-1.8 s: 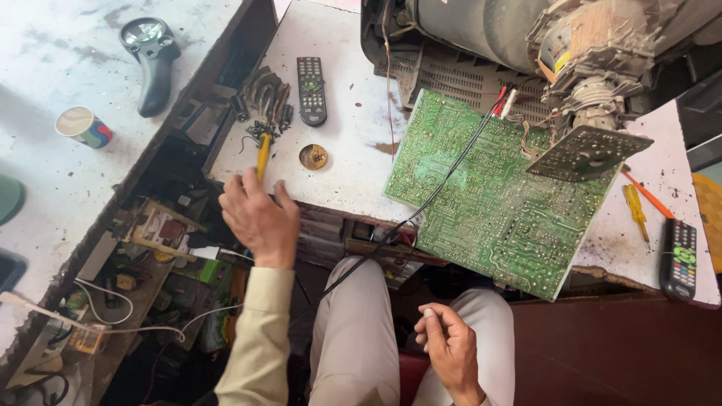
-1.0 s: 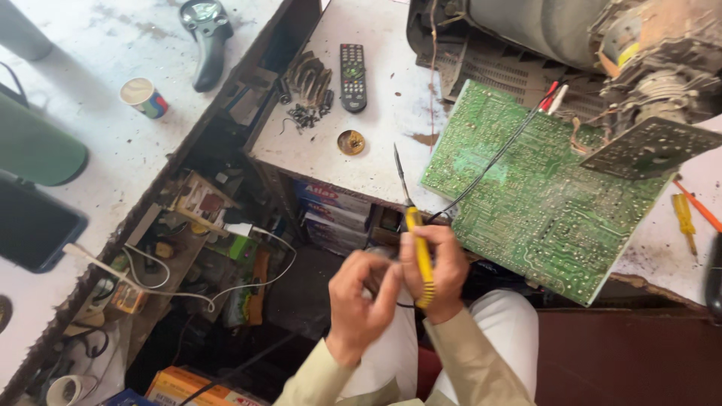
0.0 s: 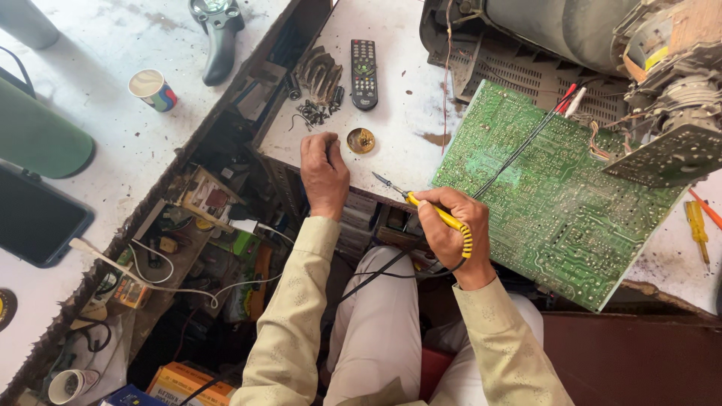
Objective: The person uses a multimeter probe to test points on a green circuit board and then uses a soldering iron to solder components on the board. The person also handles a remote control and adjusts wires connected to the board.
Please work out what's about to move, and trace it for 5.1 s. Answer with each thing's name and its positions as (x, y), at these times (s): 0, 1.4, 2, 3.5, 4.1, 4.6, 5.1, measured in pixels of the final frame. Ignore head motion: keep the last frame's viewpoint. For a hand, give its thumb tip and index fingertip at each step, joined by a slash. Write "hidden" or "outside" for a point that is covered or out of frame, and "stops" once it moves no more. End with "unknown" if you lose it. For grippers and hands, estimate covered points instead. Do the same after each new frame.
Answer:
yellow soldering iron: (426, 206) (447, 185) (534, 262) (516, 235) stops
left hand: (334, 143)/(334, 138) (336, 142)/(335, 139) (441, 162)/(452, 153) stops
right hand: (426, 201)/(419, 196) (456, 179)/(445, 180) (547, 262)/(543, 250) (527, 233)/(520, 230) stops

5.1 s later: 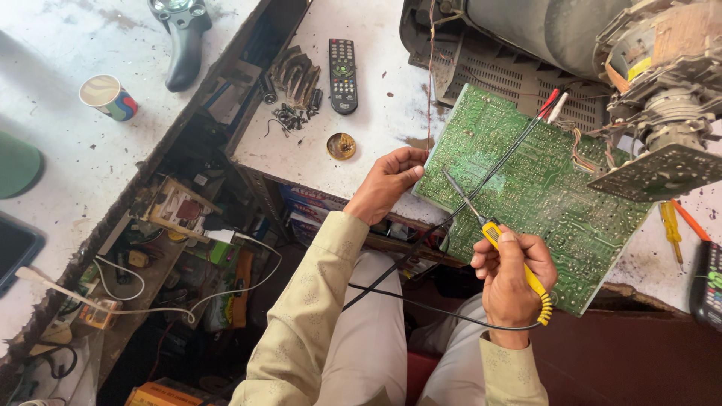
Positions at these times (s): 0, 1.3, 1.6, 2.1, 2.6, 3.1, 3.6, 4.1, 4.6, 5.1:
yellow soldering iron: (498, 238) (495, 238) (496, 237) (497, 237) (508, 239) (492, 244) (501, 266) (491, 271) stops
left hand: (422, 169)/(431, 157) (422, 168)/(429, 157) (422, 168)/(429, 157) (422, 168)/(429, 157) (418, 169)/(427, 154) (374, 254)/(381, 246) (357, 239)/(363, 233) (409, 190)/(412, 180) stops
right hand: (508, 235)/(502, 233) (504, 234)/(498, 231) (506, 234)/(499, 233) (508, 233)/(501, 233) (524, 236)/(516, 234) (502, 240)/(495, 237) (513, 259)/(506, 258) (500, 269)/(495, 259) (493, 262)/(488, 254) (495, 264)/(490, 257)

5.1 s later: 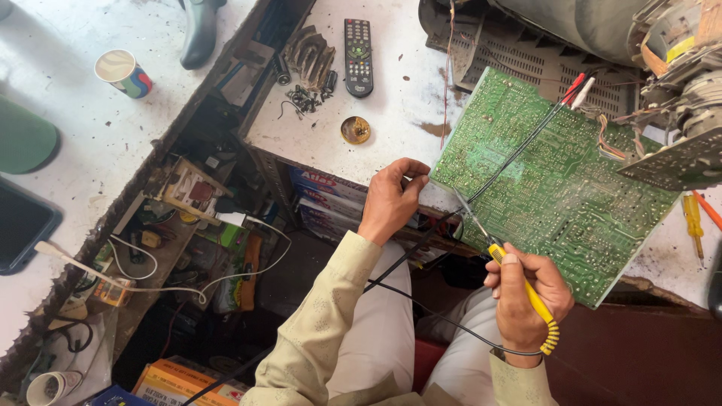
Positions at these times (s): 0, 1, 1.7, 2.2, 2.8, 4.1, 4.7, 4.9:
yellow soldering iron: (503, 261) (509, 256) (518, 261) (514, 230) (512, 230) (510, 230) (516, 240) (514, 238)
right hand: (511, 256)/(506, 249) (519, 252)/(510, 249) (528, 255)/(520, 251) (525, 222)/(516, 222) (522, 221)/(515, 222) (521, 223)/(512, 224) (527, 232)/(519, 233) (525, 231)/(516, 231)

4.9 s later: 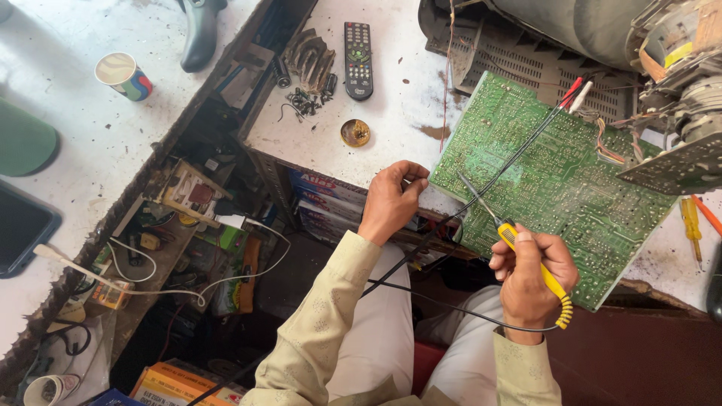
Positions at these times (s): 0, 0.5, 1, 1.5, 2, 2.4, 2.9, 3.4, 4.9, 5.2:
yellow soldering iron: (513, 239) (516, 239) (512, 242) (510, 241) (506, 248) (519, 260) (505, 259) (500, 263) (506, 244) (514, 248)
right hand: (525, 232)/(516, 232) (528, 233)/(518, 233) (524, 234)/(514, 235) (520, 236)/(511, 235) (516, 244)/(510, 240) (530, 255)/(523, 253) (515, 254)/(508, 254) (506, 259)/(502, 252) (515, 239)/(509, 237) (525, 245)/(519, 242)

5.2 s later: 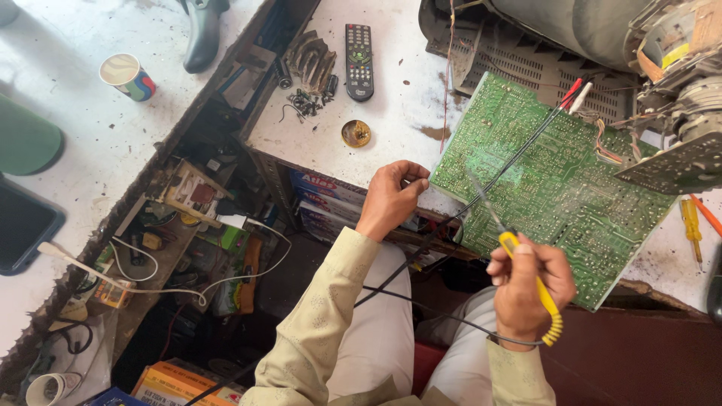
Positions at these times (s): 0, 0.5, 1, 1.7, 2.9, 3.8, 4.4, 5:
yellow soldering iron: (514, 248) (469, 241) (334, 168) (302, 137) (293, 129) (291, 116) stops
left hand: (426, 182)/(426, 176) (417, 184)/(416, 180) (337, 191)/(335, 186) (305, 154)/(295, 138) (297, 141)/(286, 135) (294, 132)/(284, 126) (294, 130)/(283, 119) (293, 129)/(282, 118)
right hand: (526, 245)/(519, 242) (458, 243)/(469, 229) (404, 248)/(397, 224) (440, 297)/(429, 286) (406, 350)/(407, 344) (410, 354)/(412, 348) (406, 355)/(409, 347) (399, 351)/(403, 340)

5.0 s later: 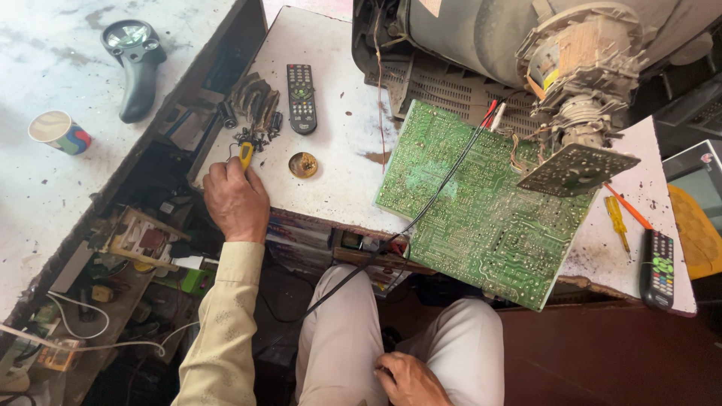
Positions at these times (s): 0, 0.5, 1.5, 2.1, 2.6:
left hand: (250, 169)/(238, 160) (250, 169)/(238, 161) (255, 170)/(237, 160) (349, 245)/(348, 234) (411, 310)/(415, 299)
right hand: (379, 373)/(382, 361) (393, 356)/(394, 351) (390, 351)/(390, 344) (385, 295)/(387, 283) (418, 345)/(425, 346)

